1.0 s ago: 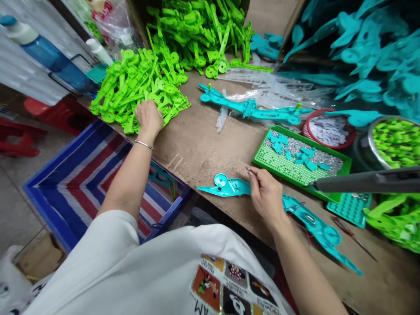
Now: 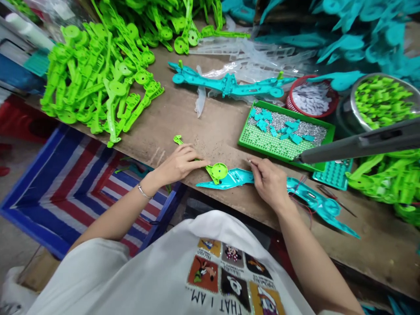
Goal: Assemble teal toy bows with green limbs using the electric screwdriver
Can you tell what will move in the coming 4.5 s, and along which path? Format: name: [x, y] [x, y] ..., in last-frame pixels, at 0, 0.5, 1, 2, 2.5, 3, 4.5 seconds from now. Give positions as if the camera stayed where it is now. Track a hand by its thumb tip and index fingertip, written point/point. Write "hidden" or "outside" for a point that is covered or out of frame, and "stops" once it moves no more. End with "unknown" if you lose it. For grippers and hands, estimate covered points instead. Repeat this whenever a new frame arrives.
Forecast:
green ribbed limb half: [202, 163] [209, 159] [211, 158] [206, 160] stops
left hand: [196, 164]/[210, 164] [204, 160]/[218, 164] [206, 158]/[221, 166] [213, 169]/[212, 172] [205, 166]/[206, 167] [199, 166]/[198, 154] [213, 171]/[207, 159]
right hand: [252, 165]/[247, 160] [255, 168]/[250, 163] [255, 169]/[250, 163] [224, 172]/[213, 156] [210, 165]/[209, 164] [212, 161]/[213, 164] [214, 168]/[214, 170]

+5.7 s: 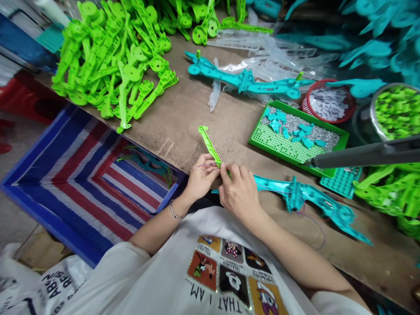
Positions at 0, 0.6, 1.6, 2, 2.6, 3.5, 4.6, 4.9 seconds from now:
left hand: [224, 169]/[216, 160] [220, 173]/[216, 155] [223, 164]/[215, 156] [224, 163]/[215, 152] [217, 154]/[210, 149] stops
right hand: [225, 181]/[220, 165] [231, 180]/[218, 165] [211, 161]/[197, 151] [219, 152]/[213, 153] [215, 150]/[207, 152] [211, 147]/[202, 151] [213, 146]/[203, 141] [210, 145]/[203, 141]

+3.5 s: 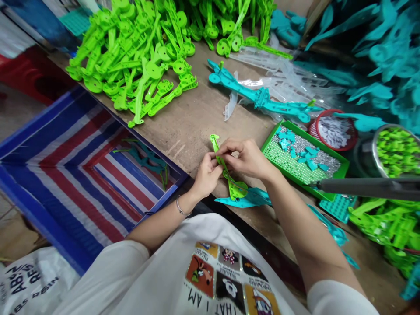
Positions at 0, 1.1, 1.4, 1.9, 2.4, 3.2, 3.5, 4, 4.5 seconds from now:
green ribbed limb half: [222, 165] [222, 164] [222, 165] [217, 153] [224, 167] [224, 168] [224, 168] [225, 169] [227, 170]
left hand: [228, 165]/[220, 156] [227, 164]/[221, 156] [227, 164]/[220, 157] [227, 164]/[219, 158] [230, 166]/[220, 158] [235, 177]/[209, 145] [235, 178]/[208, 144] [237, 178]/[215, 145] [236, 183]/[234, 161]
right hand: [224, 156]/[214, 158] [225, 155]/[216, 148] [223, 153]/[216, 149] [220, 163]/[213, 159] [238, 179]/[233, 175] [242, 188]/[238, 188] [240, 185]/[238, 189] [246, 195]/[242, 195] [247, 190]/[244, 193]

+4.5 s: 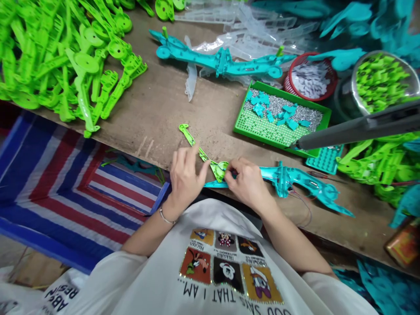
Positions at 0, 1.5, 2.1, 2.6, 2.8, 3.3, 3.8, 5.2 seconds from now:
clear plastic blade insert: [191, 81] [191, 81] [191, 81] [191, 81] [191, 81] [191, 81] [191, 81] [200, 157]
left hand: [214, 166]/[205, 144] [233, 184]/[237, 169] [232, 184]/[239, 170] [232, 185]/[240, 171] [232, 185]/[240, 171] [232, 185]/[240, 171] [237, 176]/[243, 158] [214, 167]/[195, 150]
right hand: [229, 169]/[227, 173] [247, 173]/[240, 172] [249, 171]/[242, 172] [260, 173]/[250, 173] [264, 172]/[258, 174] [266, 175]/[261, 174] [267, 176]/[259, 175] [228, 160]/[221, 160]

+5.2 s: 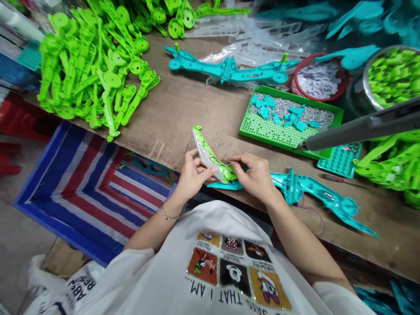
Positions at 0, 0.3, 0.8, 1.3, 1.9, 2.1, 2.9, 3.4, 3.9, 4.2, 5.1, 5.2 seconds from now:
green ribbed limb half: [214, 157] [213, 156] [215, 157] [212, 157] [212, 155] [213, 156] [213, 156] [212, 155] [211, 154] [212, 154] [201, 144] [202, 146]
green limb half with disc end: hidden hidden hidden hidden hidden hidden hidden [146, 96] [152, 117] stops
left hand: [219, 168]/[201, 152] [219, 169]/[193, 140] [219, 170]/[195, 137] [219, 170]/[199, 138] [209, 152]/[203, 138] [147, 68]/[142, 64] unknown
right hand: [233, 161]/[226, 161] [230, 162]/[225, 162] [227, 165]/[220, 163] [225, 168]/[216, 160] [225, 168]/[216, 161] [226, 168]/[217, 161] [225, 167]/[217, 160] [224, 167]/[218, 160] [224, 167]/[218, 160] [225, 167]/[218, 160] [219, 165]/[214, 152] [219, 163]/[215, 151]

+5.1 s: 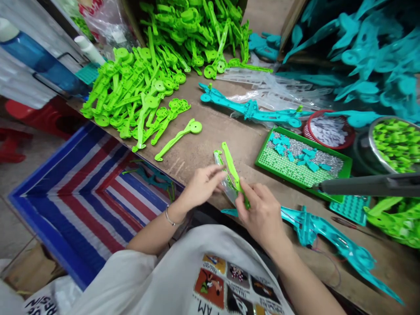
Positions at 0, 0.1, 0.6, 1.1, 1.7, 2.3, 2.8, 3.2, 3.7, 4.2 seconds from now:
green ribbed limb half: [223, 170] [223, 171] [224, 173] [223, 172] [222, 169] [230, 184] [232, 186] [231, 184] [234, 182] [238, 178]
clear plastic blade insert: [225, 184] [225, 184] [225, 184] [225, 184] [221, 176] [228, 189] [227, 184] [226, 182] [228, 181] [235, 183]
green smooth limb cover: [234, 172] [230, 174] [227, 174] [224, 170] [223, 166] [232, 184] [234, 184] [231, 182] [234, 180] [239, 177]
left hand: [228, 172]/[228, 171] [215, 156]/[217, 148] [219, 153]/[217, 142] [219, 154]/[217, 145] [222, 153]/[219, 151] [226, 154]/[219, 152] [242, 193]/[234, 186] [243, 191]/[233, 188] [248, 193]/[236, 187] [262, 215]/[252, 200]
right hand: [240, 193]/[235, 179] [239, 191]/[235, 178] [234, 188]/[228, 180] [218, 186]/[226, 168] [219, 187]/[224, 166] [220, 174]/[222, 179] [223, 175]/[219, 176] [237, 185]/[241, 193] [240, 182]/[240, 190] [246, 177]/[246, 186]

